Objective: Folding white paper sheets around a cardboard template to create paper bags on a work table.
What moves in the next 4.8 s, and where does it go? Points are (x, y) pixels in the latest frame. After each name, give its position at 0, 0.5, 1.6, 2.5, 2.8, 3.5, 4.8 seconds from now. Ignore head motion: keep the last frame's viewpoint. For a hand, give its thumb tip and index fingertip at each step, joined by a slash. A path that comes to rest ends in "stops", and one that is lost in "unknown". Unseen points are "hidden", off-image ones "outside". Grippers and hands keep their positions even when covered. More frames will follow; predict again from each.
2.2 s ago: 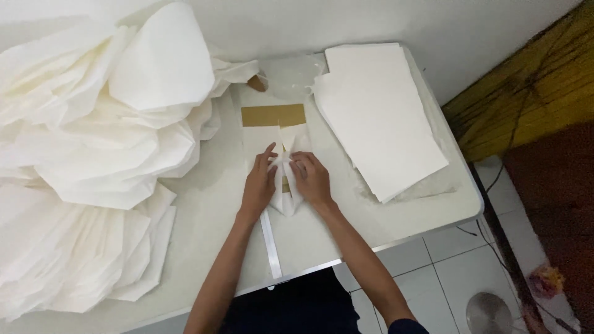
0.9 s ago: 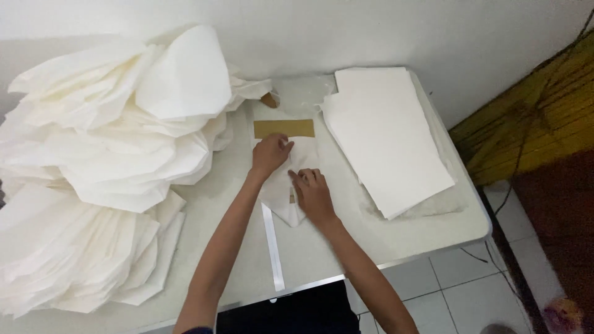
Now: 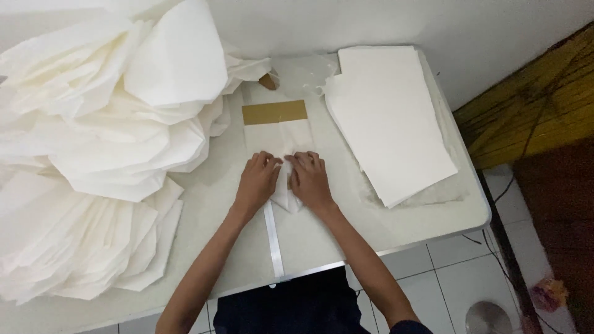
left hand: (277, 168)/(279, 163) (289, 196)/(283, 164) (289, 192)/(288, 189) (279, 198)/(275, 194) (278, 188)/(274, 189) (282, 155)/(270, 139) (291, 150)/(292, 147)
right hand: (295, 171)/(284, 158) (294, 170)/(284, 154) (297, 171)/(295, 169) (290, 195)/(296, 191) (291, 184)/(293, 184) (291, 177)/(288, 177) (294, 178)/(284, 173)

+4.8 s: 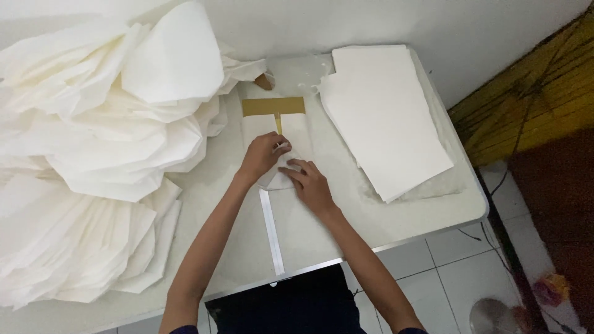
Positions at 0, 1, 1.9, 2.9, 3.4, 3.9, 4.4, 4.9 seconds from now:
left hand: (288, 148)/(289, 145) (279, 178)/(289, 168) (281, 188)/(283, 176) (281, 159)/(273, 138) (273, 146)/(272, 126) (274, 144)/(273, 121) (277, 146)/(271, 127) (276, 147)/(266, 127)
right hand: (291, 175)/(281, 171) (294, 177)/(292, 162) (293, 180)/(297, 185) (291, 186)/(293, 182) (289, 145)/(284, 127) stops

